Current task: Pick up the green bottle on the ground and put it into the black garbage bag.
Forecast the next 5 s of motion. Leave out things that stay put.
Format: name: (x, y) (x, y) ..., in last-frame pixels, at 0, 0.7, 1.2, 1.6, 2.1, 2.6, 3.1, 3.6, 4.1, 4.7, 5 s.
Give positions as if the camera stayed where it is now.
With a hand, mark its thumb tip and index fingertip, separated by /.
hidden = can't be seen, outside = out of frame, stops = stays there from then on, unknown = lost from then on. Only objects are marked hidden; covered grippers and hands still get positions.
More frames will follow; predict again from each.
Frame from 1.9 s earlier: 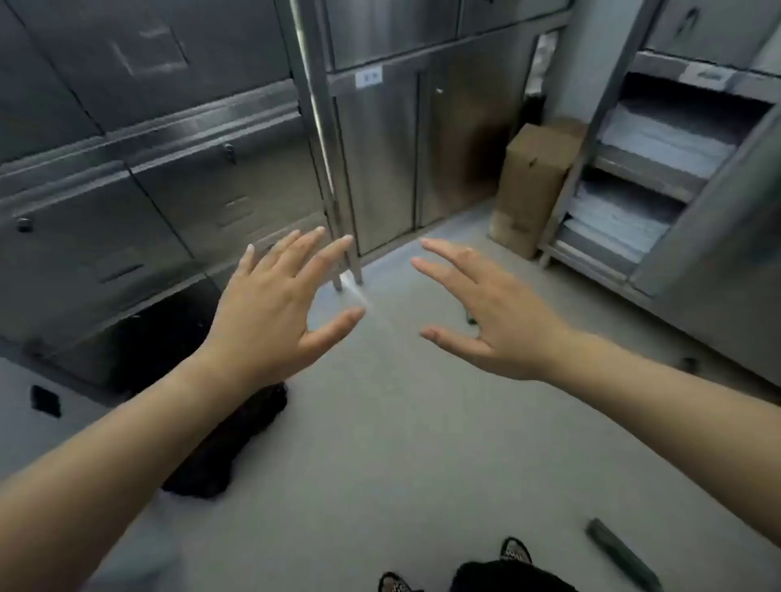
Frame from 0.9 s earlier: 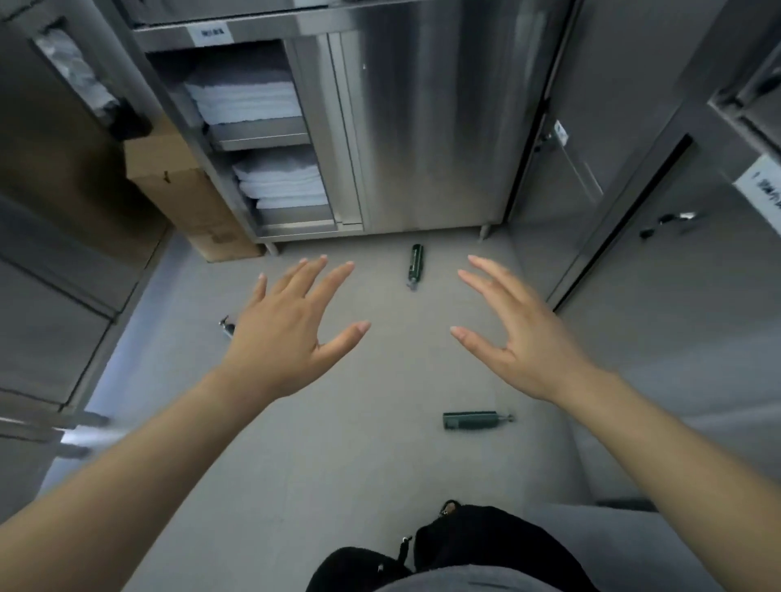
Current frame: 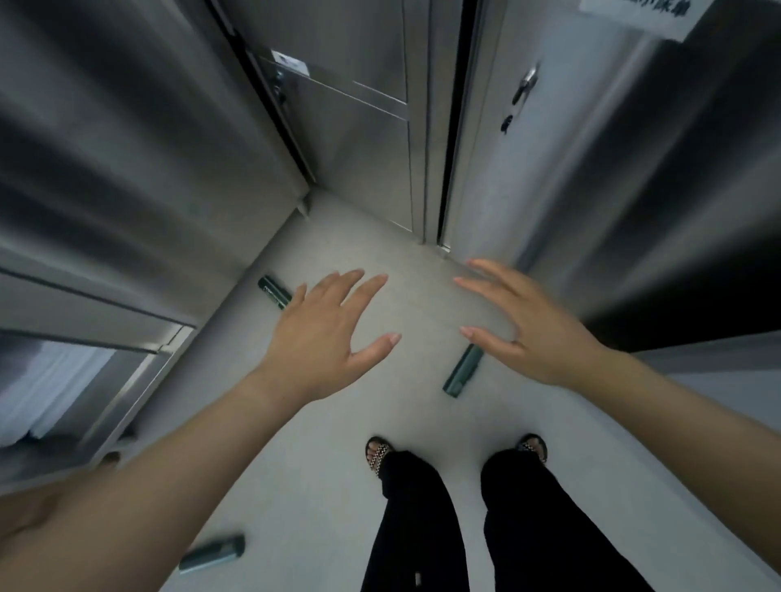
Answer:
green pump bottle: (464, 369) (464, 369) (464, 369) (447, 367) (442, 366) (403, 340) (322, 293) (300, 275) (312, 280) (313, 281) (289, 285)
green pump bottle: (276, 292) (276, 292) (276, 292) (276, 292) (276, 292) (276, 292) (276, 292) (276, 292) (277, 298) (278, 309) (257, 316)
left hand: (396, 331)/(381, 275) (442, 340)/(438, 318) (424, 359)/(420, 341) (402, 361)/(394, 342) (400, 364)/(394, 343) (356, 337)/(348, 320) (287, 303)/(274, 291) (272, 296)/(258, 293) (289, 296)/(274, 294) (282, 306)/(261, 304) (260, 314)/(235, 309)
right hand: (463, 326)/(457, 281) (465, 339)/(473, 321) (458, 356)/(478, 341) (440, 360)/(454, 339) (433, 361)/(449, 337) (393, 337)/(402, 310) (313, 292)/(313, 259) (292, 280)/(280, 252) (303, 286)/(290, 263) (308, 288)/(290, 267) (281, 291)/(261, 265)

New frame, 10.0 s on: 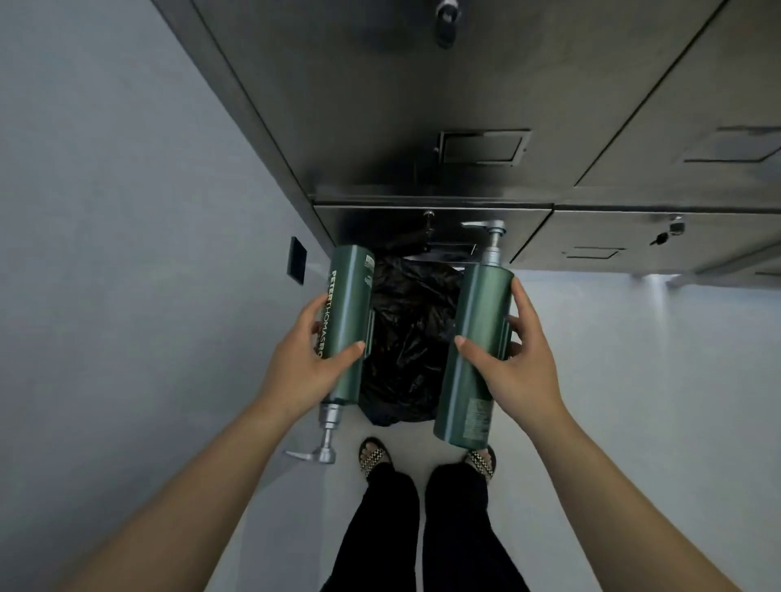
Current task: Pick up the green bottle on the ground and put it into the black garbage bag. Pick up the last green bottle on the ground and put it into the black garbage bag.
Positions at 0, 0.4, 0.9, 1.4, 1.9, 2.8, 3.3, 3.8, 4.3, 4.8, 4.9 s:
green pump bottle: (475, 354) (465, 341) (460, 344) (437, 354) (419, 347) (419, 347) hidden hidden hidden hidden hidden
green pump bottle: (345, 326) (380, 327) (397, 323) (395, 330) stops
left hand: (363, 340)/(331, 284) (397, 332)/(374, 308) (400, 331)/(385, 310) (391, 334)/(381, 314) (394, 327)/(385, 295) unknown
right hand: (460, 338)/(516, 272) (444, 330)/(476, 292) (436, 331)/(463, 303) (418, 335)/(443, 306) (431, 333)/(450, 301) unknown

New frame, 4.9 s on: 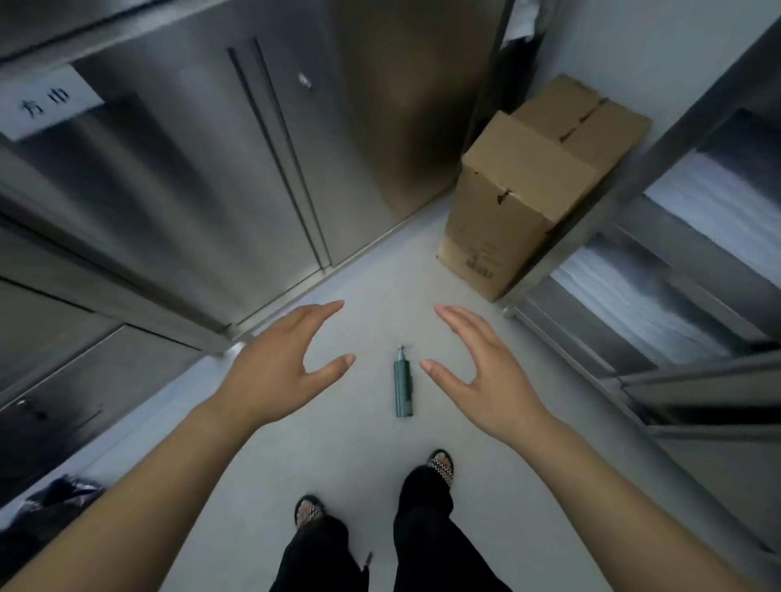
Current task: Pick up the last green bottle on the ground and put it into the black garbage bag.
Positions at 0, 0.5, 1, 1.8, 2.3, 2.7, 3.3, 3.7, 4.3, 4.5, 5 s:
green pump bottle: (403, 388) (403, 388) (401, 387) (361, 332) (356, 392) outside hidden hidden hidden hidden outside
left hand: (353, 356)/(344, 297) (367, 342)/(360, 321) (359, 361)/(354, 345) (289, 316)/(269, 286) (231, 400)/(160, 335) outside outside outside unknown
right hand: (422, 358)/(432, 306) (395, 346)/(408, 327) (386, 371)/(402, 353) (340, 309)/(357, 254) (306, 351)/(315, 235) outside unknown

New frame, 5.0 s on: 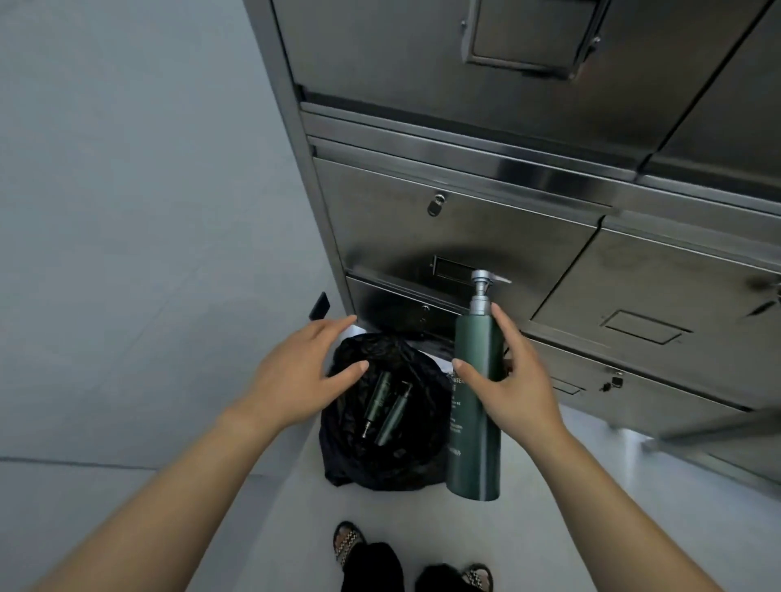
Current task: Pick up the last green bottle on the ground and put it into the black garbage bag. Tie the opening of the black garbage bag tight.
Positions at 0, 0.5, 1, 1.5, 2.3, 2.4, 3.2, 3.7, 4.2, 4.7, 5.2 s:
green pump bottle: (476, 405) (421, 407) (397, 411) (391, 424) (404, 443) (404, 443) (404, 443) hidden hidden hidden hidden
left hand: (366, 360)/(356, 310) (370, 381)/(362, 352) (372, 384)/(367, 366) (358, 400)/(352, 383) (409, 392)/(405, 375) (410, 397)/(406, 382) (426, 396)/(412, 377) (382, 391)/(380, 386) (403, 403)/(403, 397) (387, 386)/(388, 385) (405, 390)/(408, 396)
right hand: (453, 361)/(492, 300) (411, 383)/(434, 348) (391, 389)/(403, 364) (385, 406)/(395, 381) (442, 395)/(444, 386) (445, 391)/(446, 386) (446, 384)/(445, 382) (384, 402)/(387, 379) (420, 383)/(420, 387) (398, 387)/(401, 386) (425, 386)/(426, 384)

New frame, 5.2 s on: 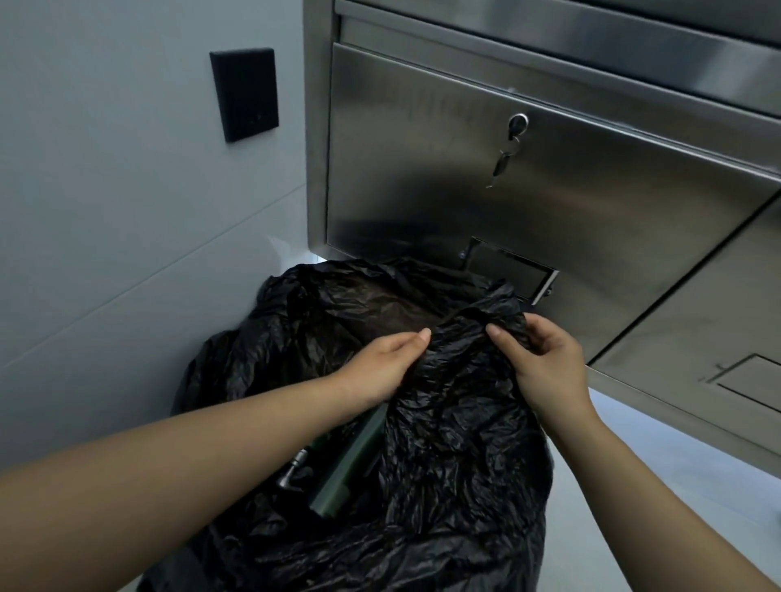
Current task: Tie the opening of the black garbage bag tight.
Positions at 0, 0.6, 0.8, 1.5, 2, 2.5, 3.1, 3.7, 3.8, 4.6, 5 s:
black garbage bag: (366, 433) (356, 446) (343, 444) (335, 433) (350, 427) (346, 427) (347, 422) (349, 413) (351, 416) (379, 432) (383, 440)
left hand: (431, 329)/(442, 342) (394, 318)/(397, 299) (342, 306)/(345, 296) (325, 324)/(327, 311) (355, 341)/(359, 330) (326, 343)/(330, 334) (312, 344)/(315, 335) (255, 320)/(250, 306) (251, 329)/(234, 316) (334, 365)/(334, 327) (288, 355)/(279, 327)
right hand: (487, 328)/(493, 320) (413, 306)/(422, 274) (372, 369)/(381, 334) (318, 359)/(322, 347) (366, 355)/(352, 321) (344, 374)/(333, 334) (316, 364)/(315, 331) (360, 346)/(349, 327) (366, 353)/(357, 335) (410, 329)/(403, 314) (383, 331)/(375, 314)

